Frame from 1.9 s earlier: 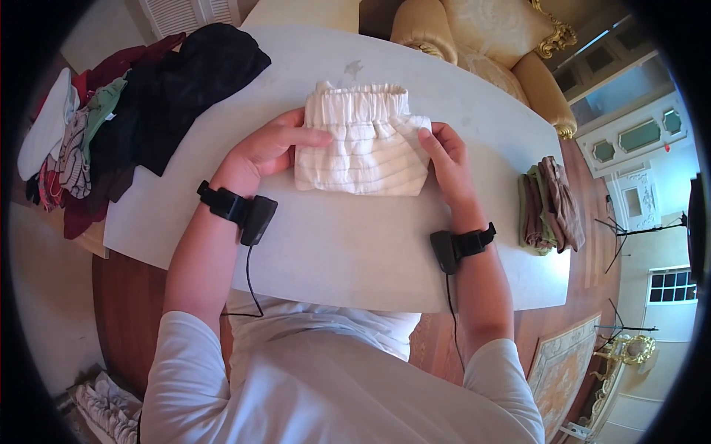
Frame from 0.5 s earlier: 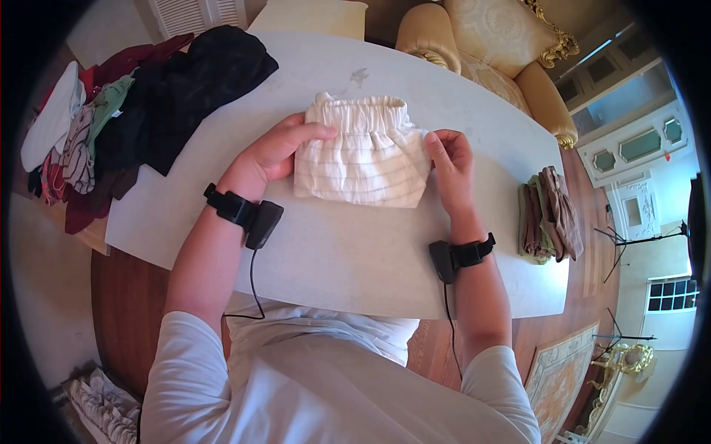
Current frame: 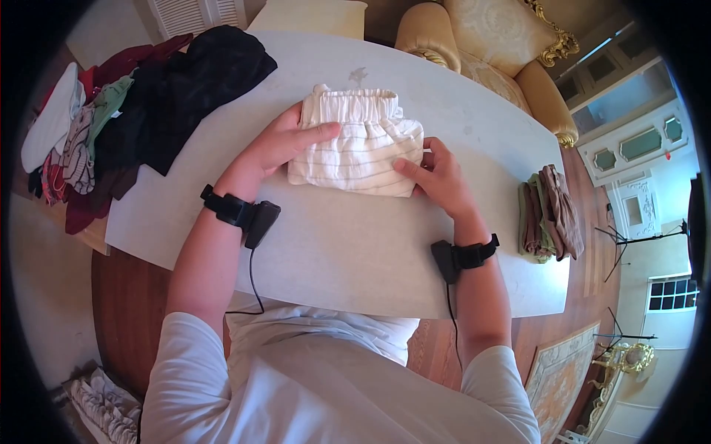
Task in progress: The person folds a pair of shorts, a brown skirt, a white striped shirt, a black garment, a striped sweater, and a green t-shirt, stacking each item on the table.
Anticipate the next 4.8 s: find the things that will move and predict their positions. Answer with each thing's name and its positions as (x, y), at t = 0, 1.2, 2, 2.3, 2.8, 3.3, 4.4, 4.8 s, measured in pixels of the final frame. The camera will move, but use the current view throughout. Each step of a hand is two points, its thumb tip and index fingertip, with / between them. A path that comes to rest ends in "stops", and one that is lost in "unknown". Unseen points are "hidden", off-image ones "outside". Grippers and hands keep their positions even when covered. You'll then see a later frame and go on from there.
white striped shorts: (355, 144) (360, 160) (362, 184) (361, 190) (361, 194) (371, 237) (378, 148) (374, 156)
left hand: (338, 125)/(337, 109) (342, 136)/(348, 119) (347, 155)/(361, 130) (349, 149)/(351, 142) (354, 156)/(352, 144) (375, 195)/(384, 162) (364, 161)/(375, 137) (361, 166)/(373, 135)
right hand: (396, 161)/(410, 152) (406, 151)/(422, 124) (397, 159)/(397, 144) (398, 159)/(396, 153) (401, 158)/(398, 138) (390, 209)/(384, 199) (419, 144)/(404, 124) (406, 176)/(400, 129)

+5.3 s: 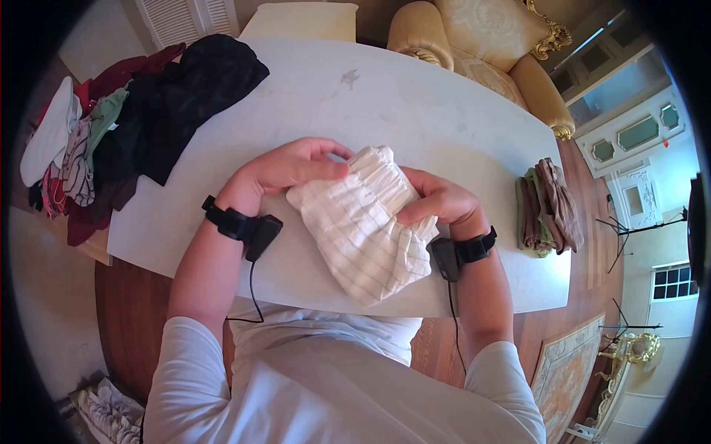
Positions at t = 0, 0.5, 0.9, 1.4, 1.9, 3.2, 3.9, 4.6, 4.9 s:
white striped shorts: (364, 224) (353, 229) (363, 227) (365, 229) (367, 227) (372, 221) (369, 167) stops
left hand: (347, 169)/(355, 162) (345, 195)/(359, 182) (345, 181)/(363, 147) (350, 188)/(350, 172) (349, 178)/(342, 177) (359, 161)/(370, 150) (350, 138)/(358, 128) (310, 98)/(328, 112) (329, 110)/(338, 126)
right hand: (401, 220)/(370, 181) (405, 236)/(370, 193) (403, 206)/(378, 185) (396, 194)/(377, 179) (397, 190)/(378, 178) (399, 194)/(381, 181) (404, 158)/(390, 135) stops

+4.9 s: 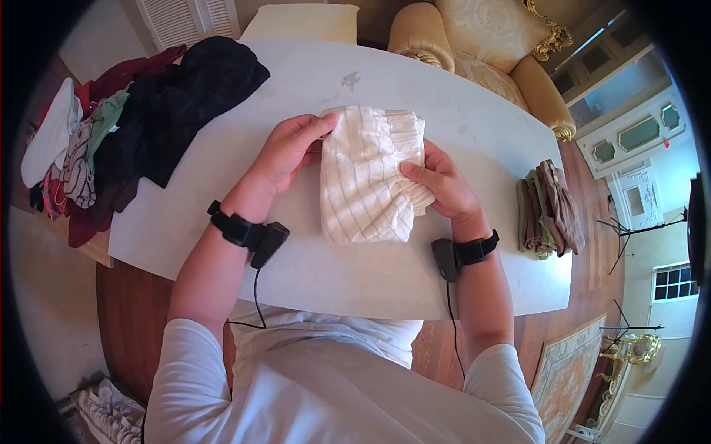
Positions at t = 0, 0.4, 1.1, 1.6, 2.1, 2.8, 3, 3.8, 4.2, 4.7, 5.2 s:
white striped shorts: (372, 172) (372, 173) (370, 174) (380, 155) (386, 152) (459, 165) (537, 157) (574, 205) (566, 205) (565, 203) (559, 209)
left hand: (331, 113)/(339, 128) (333, 116)/(332, 135) (330, 117)/(331, 124) (359, 161)/(364, 139) (360, 175)/(364, 147) (357, 175)/(357, 158) (356, 174)/(358, 159) (356, 172)/(359, 160) stops

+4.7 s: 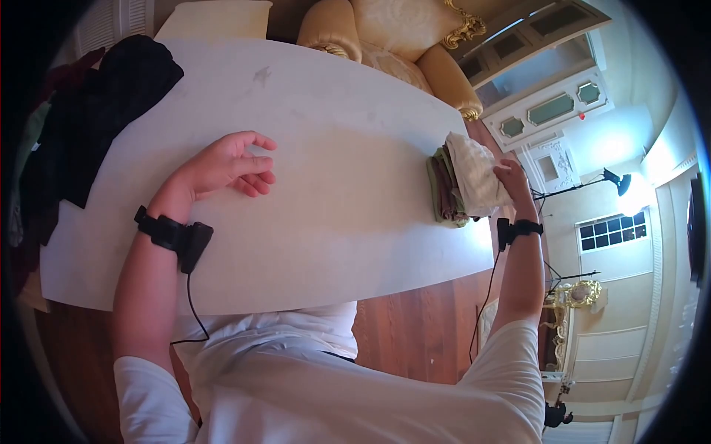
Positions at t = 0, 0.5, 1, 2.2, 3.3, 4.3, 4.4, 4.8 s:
left hand: (272, 161)/(273, 152) (271, 159)/(273, 151) (273, 160)/(275, 154) (275, 162)/(280, 156) (154, 127)/(153, 128) unknown
right hand: (495, 168)/(500, 162) (471, 160)/(476, 147) (454, 175)/(463, 159) (310, 104)/(289, 107) (285, 112)/(276, 128) stops

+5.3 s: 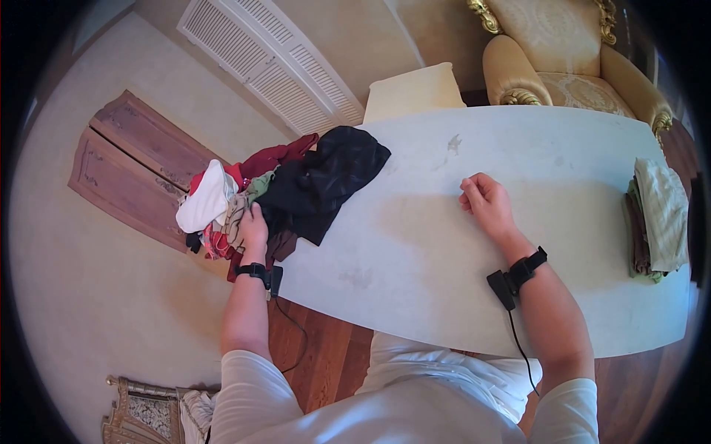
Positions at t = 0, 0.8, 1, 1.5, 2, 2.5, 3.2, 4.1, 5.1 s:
black garment: (333, 174) (333, 174) (333, 174) (333, 174) (333, 174) (338, 173) (395, 195) (395, 220) (429, 192)
left hand: (256, 203)/(256, 206) (331, 233)/(318, 220) (342, 235)/(328, 221) (348, 241)/(335, 223) (346, 208)/(324, 180) (340, 195)/(337, 192) (424, 235)/(427, 220) (350, 215)/(340, 206) (370, 243)/(343, 207)

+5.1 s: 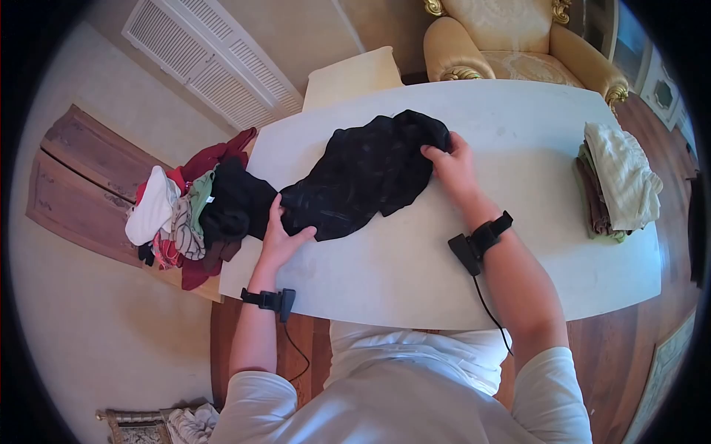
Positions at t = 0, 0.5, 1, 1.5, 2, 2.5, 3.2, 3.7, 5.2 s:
black garment: (367, 173) (387, 151) (372, 166) (370, 169) (358, 175) (377, 179) (384, 181) (392, 173) (396, 175)
left hand: (311, 231)/(280, 198) (275, 223)/(271, 213) (239, 237)/(235, 226) (253, 243)/(242, 231) (259, 255)/(246, 232) (258, 256)/(245, 232) (256, 255)/(245, 231) (259, 259)/(243, 227) (259, 231)/(242, 230)
right hand: (423, 150)/(430, 141) (493, 127)/(490, 113) (497, 126)/(502, 110) (459, 148)/(462, 133) (470, 123)/(457, 108) (482, 140)/(484, 121) (488, 135)/(483, 112) (526, 111)/(528, 85) (485, 125)/(496, 111)

